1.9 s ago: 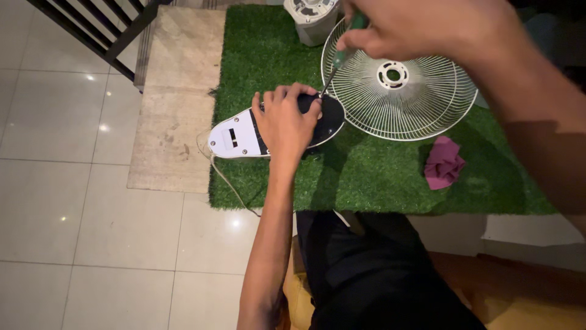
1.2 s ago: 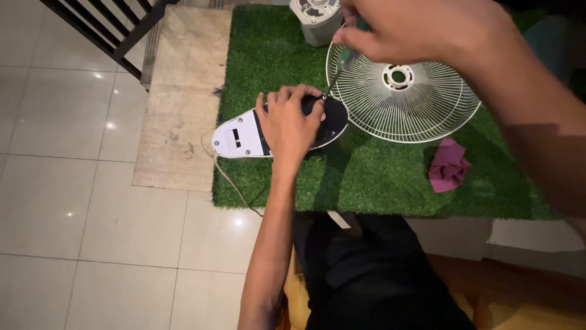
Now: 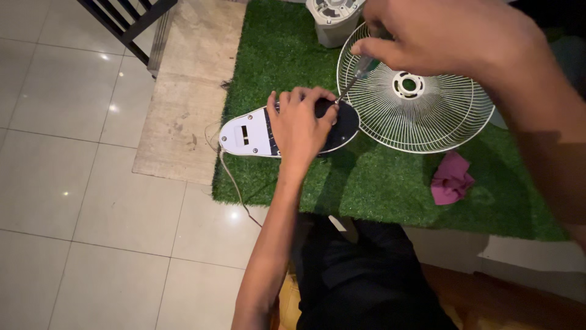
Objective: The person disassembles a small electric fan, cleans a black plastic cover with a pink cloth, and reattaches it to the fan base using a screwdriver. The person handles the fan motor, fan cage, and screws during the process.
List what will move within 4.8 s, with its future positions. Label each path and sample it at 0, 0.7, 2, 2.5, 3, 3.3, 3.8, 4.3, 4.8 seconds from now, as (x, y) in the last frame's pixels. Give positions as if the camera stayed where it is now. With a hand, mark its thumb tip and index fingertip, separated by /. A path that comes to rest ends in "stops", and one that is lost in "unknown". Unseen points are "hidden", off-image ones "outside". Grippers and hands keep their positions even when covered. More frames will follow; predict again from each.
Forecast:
right hand: (366, 54)/(389, 32) (367, 61)/(395, 31) (379, 66)/(413, 34) (366, 59)/(388, 35) (377, 73)/(391, 40) (373, 74)/(399, 28) (371, 70)/(401, 37) (379, 74)/(382, 34) (359, 74)/(369, 23)

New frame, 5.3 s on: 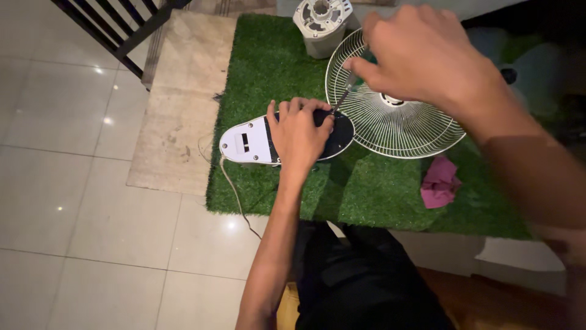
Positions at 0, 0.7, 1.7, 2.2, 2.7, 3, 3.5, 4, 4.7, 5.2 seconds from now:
green-handled screwdriver: (353, 79) (352, 78) (352, 81) (358, 84) (360, 82) (359, 92) (363, 90) (363, 97) (365, 99) (367, 106)
left hand: (331, 121)/(325, 109) (330, 122)/(325, 108) (332, 120)/(327, 110) (332, 120)/(328, 112) (332, 123)/(328, 115) (333, 124)/(328, 115) (334, 126)/(330, 117) (336, 131)/(332, 120) stops
right hand: (354, 69)/(385, 45) (353, 86)/(374, 49) (351, 73)/(378, 49) (367, 87)/(365, 61) (359, 87)/(371, 40) (365, 90)/(372, 64) (373, 84)/(386, 52) (367, 82)/(388, 62) (371, 99)/(388, 76) (380, 118)/(386, 86)

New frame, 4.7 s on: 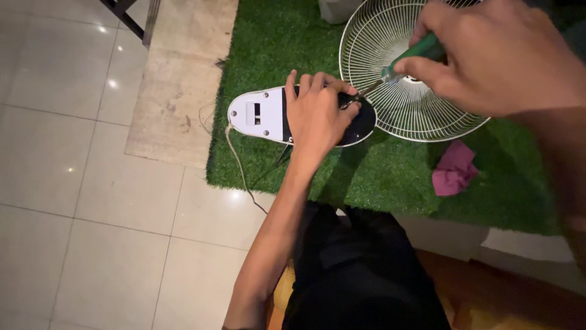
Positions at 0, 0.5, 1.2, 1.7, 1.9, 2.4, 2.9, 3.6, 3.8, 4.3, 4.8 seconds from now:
green-handled screwdriver: (396, 70) (406, 82) (400, 77) (379, 63) (377, 64) (401, 74) (403, 73) (419, 71) (413, 76) (404, 69) (383, 43)
left hand: (355, 108)/(351, 94) (354, 108)/(349, 95) (353, 103)/(346, 89) (345, 106)/(337, 91) (348, 106)/(340, 91) (359, 110)/(354, 96) (359, 110)/(352, 97) (359, 110)/(353, 99) (349, 104)/(342, 92) (341, 102)/(334, 90) (340, 101)/(334, 89)
right hand: (405, 69)/(427, 40) (414, 94)/(425, 53) (400, 89)/(420, 51) (401, 58)/(393, 38) (402, 64)/(407, 47) (402, 94)/(402, 58) (405, 93)/(397, 65) (414, 84)/(424, 61) (416, 74)/(436, 62) (408, 85)/(409, 45) (389, 59)/(404, 40)

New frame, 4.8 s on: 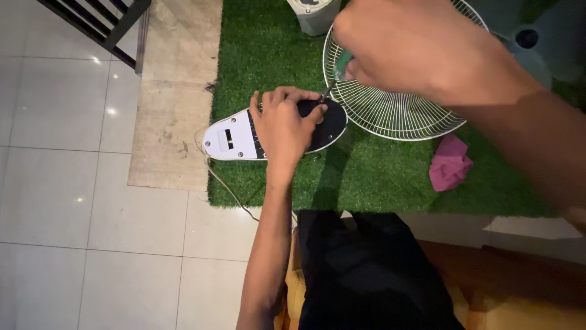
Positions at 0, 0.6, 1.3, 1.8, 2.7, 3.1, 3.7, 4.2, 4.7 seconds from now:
white fan base with black cover: (275, 131) (254, 129) (239, 134) (240, 129) (242, 127) (245, 130) (246, 131) (239, 137) (240, 145)
green-handled screwdriver: (342, 67) (353, 96) (365, 107) (334, 118) (327, 130) (326, 137) stops
small screw: hidden hidden hidden hidden hidden hidden hidden (331, 101) (297, 108)
left hand: (324, 110)/(316, 99) (297, 102)/(284, 93) (277, 110)/(275, 94) (280, 101)/(276, 90) (281, 99)/(278, 87) (285, 103)/(279, 94) (272, 102)/(280, 96) (281, 114)/(271, 92) (296, 130)/(288, 107)
right hand: (362, 68)/(375, 48) (355, 79)/(384, 81) (377, 104)/(373, 118) (340, 122)/(346, 121) (331, 136)/(336, 122) (318, 144)/(316, 134) (322, 137)/(322, 130) (334, 110)/(334, 94) (303, 112)/(302, 100)

